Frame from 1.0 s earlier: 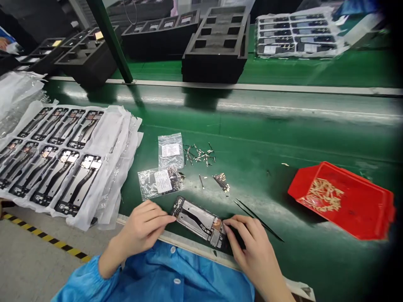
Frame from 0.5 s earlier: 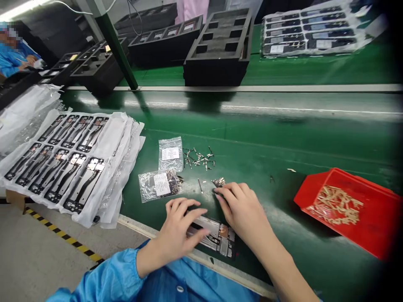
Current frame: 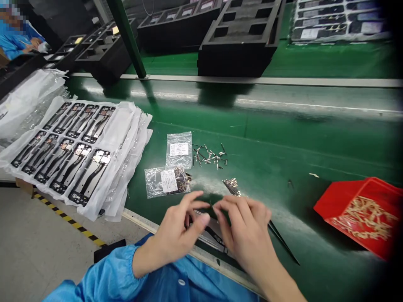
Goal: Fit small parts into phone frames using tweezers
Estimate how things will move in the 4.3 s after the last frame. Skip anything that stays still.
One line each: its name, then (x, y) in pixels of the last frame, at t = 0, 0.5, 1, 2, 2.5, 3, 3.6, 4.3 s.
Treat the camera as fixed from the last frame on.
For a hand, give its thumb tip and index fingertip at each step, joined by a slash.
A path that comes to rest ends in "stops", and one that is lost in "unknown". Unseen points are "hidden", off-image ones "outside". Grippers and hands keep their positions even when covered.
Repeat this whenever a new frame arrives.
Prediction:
small black flex strip with gold tip: (210, 207) (232, 268) (224, 262) (251, 251) (240, 251) (241, 255) (230, 230) (229, 230)
left hand: (205, 217)/(205, 199) (238, 271)/(232, 277) (219, 255)/(224, 260) (254, 260)/(248, 258) (234, 260)/(238, 275) (246, 264)/(243, 241) (215, 256)/(214, 218) (215, 255)/(211, 212)
right hand: (219, 209)/(217, 208) (243, 273)/(241, 277) (236, 273)/(228, 270) (280, 264)/(266, 252) (254, 257)/(243, 252) unknown

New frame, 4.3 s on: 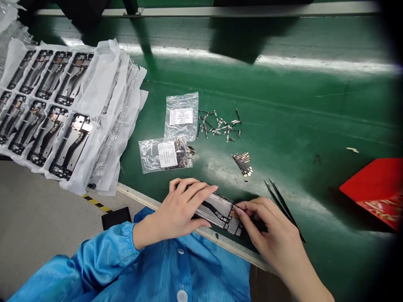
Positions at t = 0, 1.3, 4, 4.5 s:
black phone frame with flex cable: (214, 210) (238, 232) hidden hidden
black phone frame with flex cable: (71, 146) (71, 146) (66, 146) (199, 212)
left hand: (216, 229)/(216, 188) (227, 247)/(239, 190) (51, 150)/(54, 148) (191, 200)/(199, 193)
right hand: (239, 210)/(238, 209) (255, 219)/(247, 214) unknown

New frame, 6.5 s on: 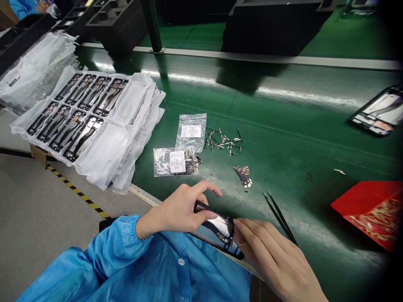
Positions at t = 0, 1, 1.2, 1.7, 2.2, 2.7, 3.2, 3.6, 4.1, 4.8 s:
black phone frame with flex cable: (217, 229) (217, 224) (216, 224) (213, 215) (216, 214) (217, 216) (215, 214) (215, 215) (220, 215) (220, 215)
black tweezers: (281, 217) (281, 217) (281, 217) (281, 217) (273, 214) (257, 225) (237, 213) (236, 212) (247, 222) (247, 225)
left hand: (215, 217)/(219, 198) (213, 211)/(219, 193) (210, 211)/(218, 193) (208, 202)/(209, 188) (209, 202)/(210, 197) (214, 233)/(225, 196) stops
right hand: (239, 233)/(228, 225) (242, 219)/(239, 224) (239, 219)/(237, 226) (242, 214)/(241, 211) (260, 213)/(268, 208) (251, 231)/(257, 221) (233, 216)/(235, 214) (230, 213)/(234, 215) (247, 226)/(251, 225) (244, 226)/(246, 226)

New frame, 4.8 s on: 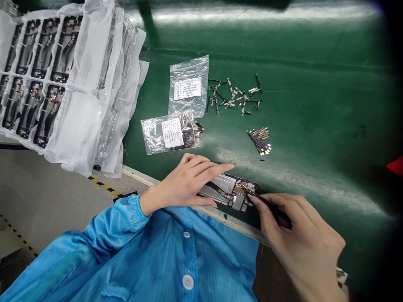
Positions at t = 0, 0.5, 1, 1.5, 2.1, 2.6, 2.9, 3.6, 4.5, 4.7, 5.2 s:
black tweezers: (268, 206) (258, 205) (253, 199) (255, 198) (274, 208) (253, 188) (252, 189) (279, 111) (371, 186) stops
small black flex strip with gold tip: hidden hidden hidden hidden hidden hidden hidden hidden (265, 147) (256, 127) (280, 127)
left hand: (224, 212)/(233, 166) (225, 211)/(230, 168) (227, 209)/(228, 167) (226, 209)/(227, 167) (225, 207)/(228, 163) (225, 209)/(226, 154) (225, 208)/(227, 154) (224, 211)/(227, 158) (252, 202)/(255, 173) (260, 126)/(248, 140) (265, 129)/(271, 139)
right hand: (258, 199)/(261, 200) (250, 198)/(256, 199) (250, 198)/(250, 198) (254, 194)/(257, 193) (260, 200)/(266, 198) (246, 180)/(235, 177) (247, 183)/(235, 179) (259, 114)/(254, 113) (277, 151)/(273, 153) (265, 130)/(265, 141) (285, 128)/(280, 130)

